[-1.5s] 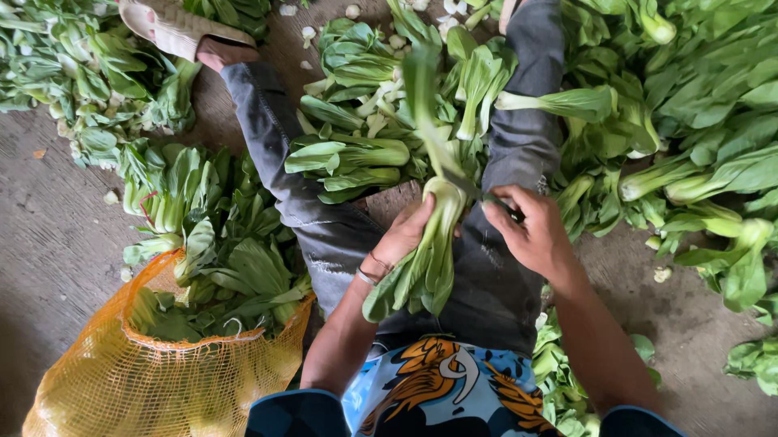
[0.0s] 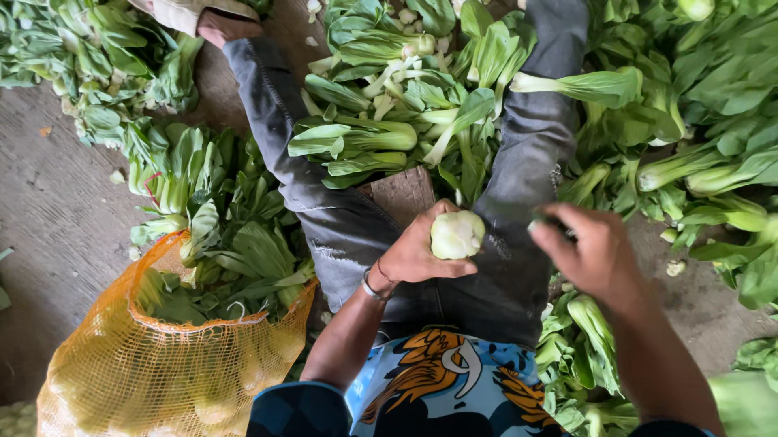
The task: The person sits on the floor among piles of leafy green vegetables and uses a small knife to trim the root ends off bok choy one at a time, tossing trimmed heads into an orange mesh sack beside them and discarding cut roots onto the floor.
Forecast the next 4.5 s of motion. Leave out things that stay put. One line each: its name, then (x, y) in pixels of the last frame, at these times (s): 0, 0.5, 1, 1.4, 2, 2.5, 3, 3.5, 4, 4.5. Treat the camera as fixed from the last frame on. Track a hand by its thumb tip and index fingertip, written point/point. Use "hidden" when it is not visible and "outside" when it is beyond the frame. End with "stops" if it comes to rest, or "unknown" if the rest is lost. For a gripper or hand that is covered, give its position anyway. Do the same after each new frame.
small knife with green handle: (535, 217) (477, 255) (470, 263) (477, 256) (508, 200) (472, 217) (721, 174) (573, 212) (533, 213) (520, 220)
bok choy head: (456, 238) (450, 242) (448, 242) (447, 250) (445, 222) (443, 249) hidden hidden hidden hidden
large bok choy head: (355, 137) (355, 137) (355, 137) (355, 137) (355, 137) (355, 137) (355, 137) (350, 146) (373, 75) (461, 228)
left hand: (470, 271)/(468, 229) (466, 275)/(472, 237) (471, 274)/(467, 226) (468, 272)/(464, 232) (471, 247)/(448, 161) (425, 201)/(436, 194) (425, 202)/(415, 181) (410, 158)/(411, 126) (387, 111)/(359, 50) (449, 195)/(458, 142)
right hand: (536, 227)/(539, 214) (493, 270)/(504, 240) (489, 275)/(502, 244) (494, 271)/(508, 244) (522, 217)/(516, 212) (457, 263)/(451, 246) (766, 114)/(742, 104) (546, 223)/(543, 203) (516, 213)/(507, 195) (519, 236)/(536, 212)

